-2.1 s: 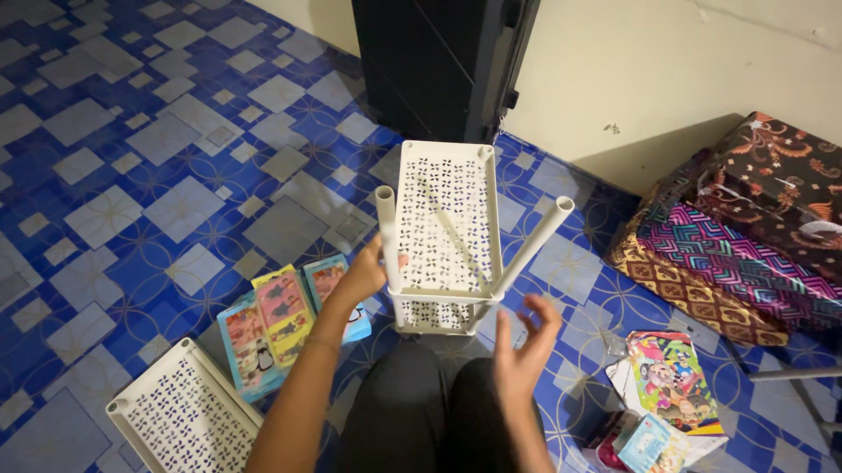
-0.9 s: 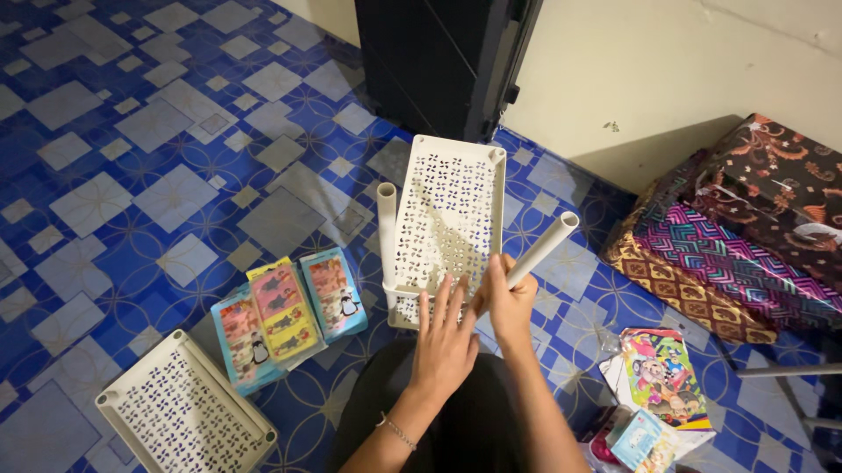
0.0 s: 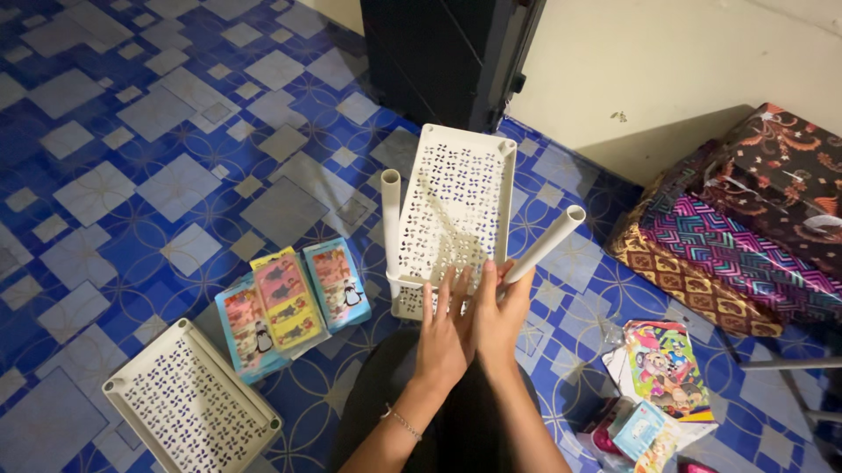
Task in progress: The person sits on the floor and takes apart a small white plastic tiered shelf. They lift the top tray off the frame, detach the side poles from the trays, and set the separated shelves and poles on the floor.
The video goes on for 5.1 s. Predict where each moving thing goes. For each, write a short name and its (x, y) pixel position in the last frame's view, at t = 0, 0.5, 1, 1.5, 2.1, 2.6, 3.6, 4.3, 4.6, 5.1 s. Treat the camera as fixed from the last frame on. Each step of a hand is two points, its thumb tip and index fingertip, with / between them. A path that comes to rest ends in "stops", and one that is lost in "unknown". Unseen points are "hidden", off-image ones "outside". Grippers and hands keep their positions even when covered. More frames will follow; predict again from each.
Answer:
white plastic tiered shelf: (454, 213) (454, 214) (452, 213) (453, 213) (453, 202) (457, 210) (487, 257) (458, 290) (479, 288) (506, 292)
white plastic pole: (535, 254) (531, 251) (526, 255) (527, 254) (535, 246) (553, 253) (574, 326) (549, 312) (608, 322) (622, 339)
left hand: (474, 321)/(480, 278) (466, 324)/(478, 282) (470, 326)/(473, 289) (481, 322)/(481, 276) (499, 299)/(492, 269) (501, 298)/(503, 282) (513, 386)/(520, 374) (538, 400)/(537, 391) (570, 395)/(563, 391) (578, 416)/(569, 409)
right hand: (489, 264)/(498, 270) (492, 254)/(494, 283) (490, 260)/(492, 277) (478, 265)/(495, 278) (503, 238)/(508, 265) (520, 258)/(518, 273) (535, 334)/(529, 343) (537, 321)/(527, 339) (574, 317)/(559, 348) (577, 349)/(582, 380)

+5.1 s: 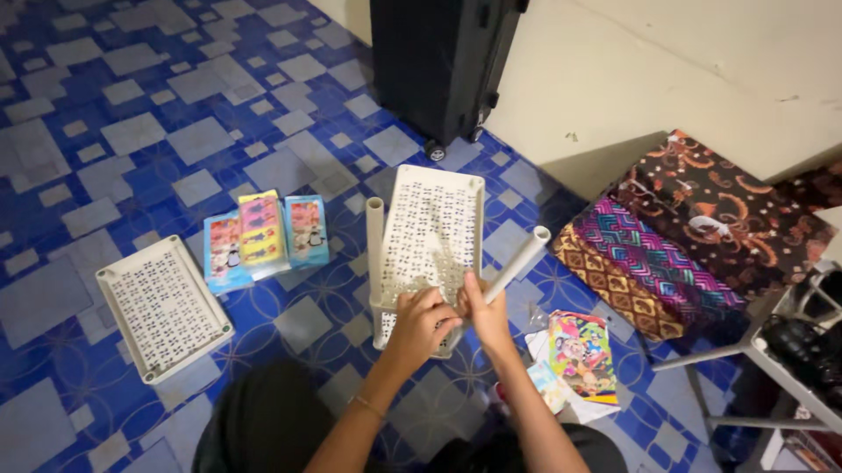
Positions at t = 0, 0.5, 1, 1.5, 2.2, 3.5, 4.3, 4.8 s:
white plastic pole: (507, 275) (523, 236) (437, 276) (143, 282) (156, 302) (188, 304) (193, 299) (193, 299)
white plastic pole: (375, 252) (375, 252) (375, 252) (375, 252) (375, 252) (375, 252) (375, 252) (408, 261)
left hand: (460, 324)/(454, 318) (450, 328)/(445, 313) (440, 327)/(445, 308) (176, 312)/(188, 300) (186, 325)/(161, 322) (214, 343)/(198, 320) (388, 284)/(372, 242) (399, 323)/(383, 267)
right hand: (469, 274)/(471, 303) (487, 258)/(493, 288) (421, 323)/(418, 319) (300, 346)/(302, 308) (231, 360)/(210, 326) (232, 318)/(223, 299) (403, 304)/(405, 290) (377, 310)/(403, 263)

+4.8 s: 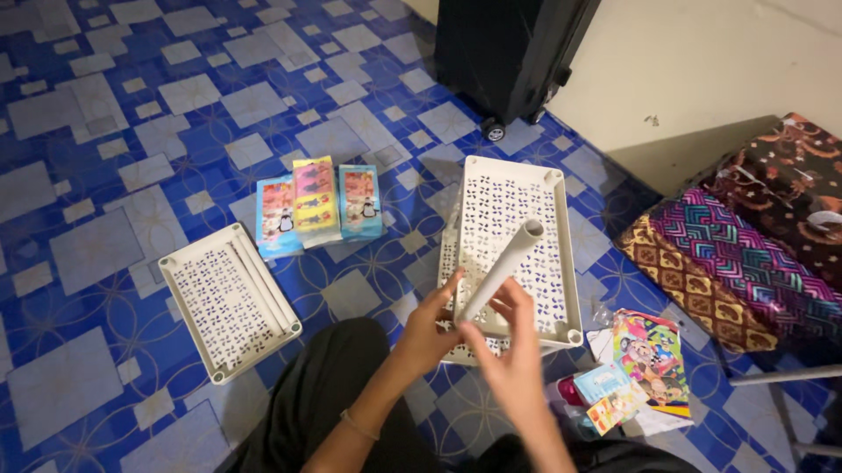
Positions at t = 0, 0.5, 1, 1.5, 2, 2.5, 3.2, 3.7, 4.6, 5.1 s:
white plastic pole: (499, 272) (498, 279) (483, 278) (501, 275) (492, 274) (485, 276) (493, 289) (491, 301) (485, 306) (495, 310)
left hand: (473, 333)/(457, 270) (465, 334)/(466, 287) (466, 335)/(461, 279) (522, 305)/(517, 321) (506, 277)/(505, 292) (494, 287)/(493, 310) (521, 322)/(526, 337) (506, 293)/(502, 317) (491, 310)/(486, 334) (508, 332)/(516, 316)
right hand: (462, 326)/(495, 275) (449, 279)/(457, 309) (448, 309)/(450, 297) (469, 346)/(489, 321) (475, 346)/(482, 311) (473, 345)/(481, 309) (468, 344)/(483, 337) (480, 361)/(482, 331) (476, 359)/(483, 322) (469, 362)/(478, 332)

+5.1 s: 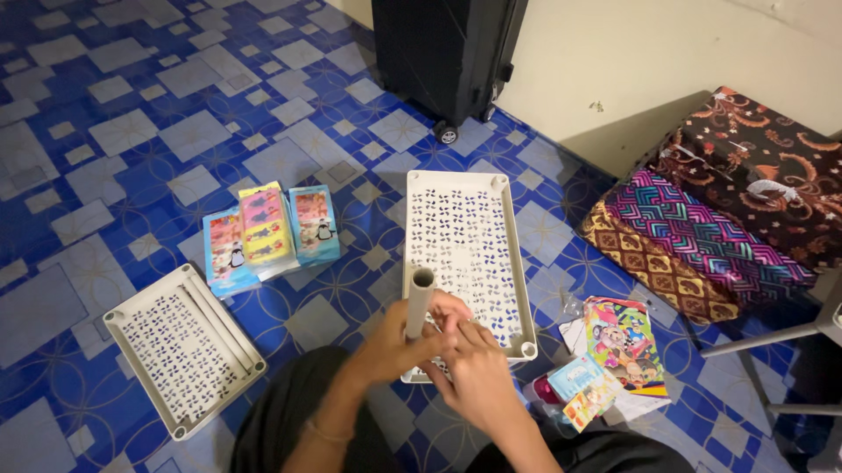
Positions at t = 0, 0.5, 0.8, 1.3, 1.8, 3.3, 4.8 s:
white plastic tiered shelf: (463, 261) (464, 263) (462, 262) (462, 265) (461, 263) (460, 258) (443, 242)
white plastic pole: (417, 313) (419, 323) (414, 323) (416, 320) (409, 320) (388, 273) (191, 329)
left hand: (452, 333)/(460, 316) (447, 326)/(448, 343) (424, 310)/(428, 312) (454, 333)/(464, 333) (430, 299)/(435, 308) (414, 265)/(415, 270) (208, 340)/(180, 327)
right hand: (427, 368)/(434, 337) (428, 376)/(433, 348) (442, 382)/(433, 333) (422, 377)/(433, 352) (436, 380)/(432, 336) (413, 348)/(413, 316) (242, 356)/(232, 330)

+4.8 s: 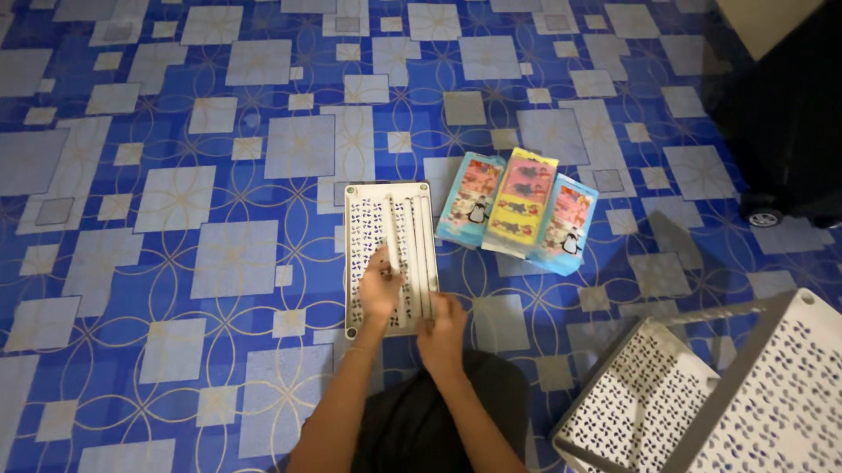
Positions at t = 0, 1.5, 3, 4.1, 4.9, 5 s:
white plastic tiered shelf: (776, 414) (776, 414) (737, 458) (732, 434) (721, 431) outside
white plastic pole: (393, 255) (399, 276) stops
left hand: (399, 274)/(386, 247) (604, 392)/(597, 348) outside outside outside outside
right hand: (424, 318)/(431, 292) outside outside outside outside outside

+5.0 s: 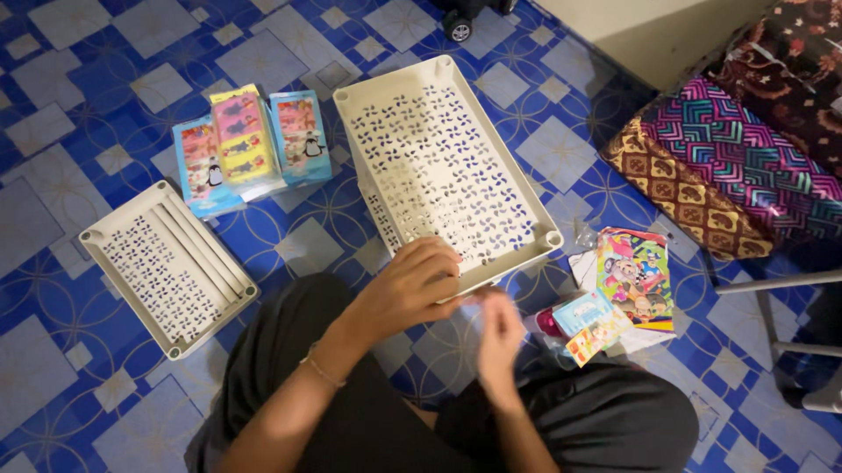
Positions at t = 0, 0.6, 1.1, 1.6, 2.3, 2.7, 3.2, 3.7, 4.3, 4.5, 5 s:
white plastic tiered shelf: (442, 179) (452, 162) (449, 166) (446, 159) (465, 163) (474, 154) (480, 156) (480, 166) (472, 171) (481, 178) (452, 174)
left hand: (459, 303)/(452, 290) (423, 283)/(446, 250) (479, 295)/(471, 271) (491, 278)/(477, 261) (431, 285)/(434, 266) (363, 220)/(380, 203) (510, 285)/(503, 249) (494, 290)/(491, 271) (480, 303)/(477, 278) (449, 299)/(453, 279) (482, 308)/(481, 279)
right hand: (488, 300)/(479, 295) (504, 279)/(485, 260) (470, 294)/(456, 268) (473, 280)/(453, 282) (553, 215)/(561, 198) (581, 211)/(573, 192) (497, 281)/(491, 257) (481, 287)/(463, 275) (477, 301)/(466, 293) (551, 281)/(551, 273) (493, 293)/(479, 276)

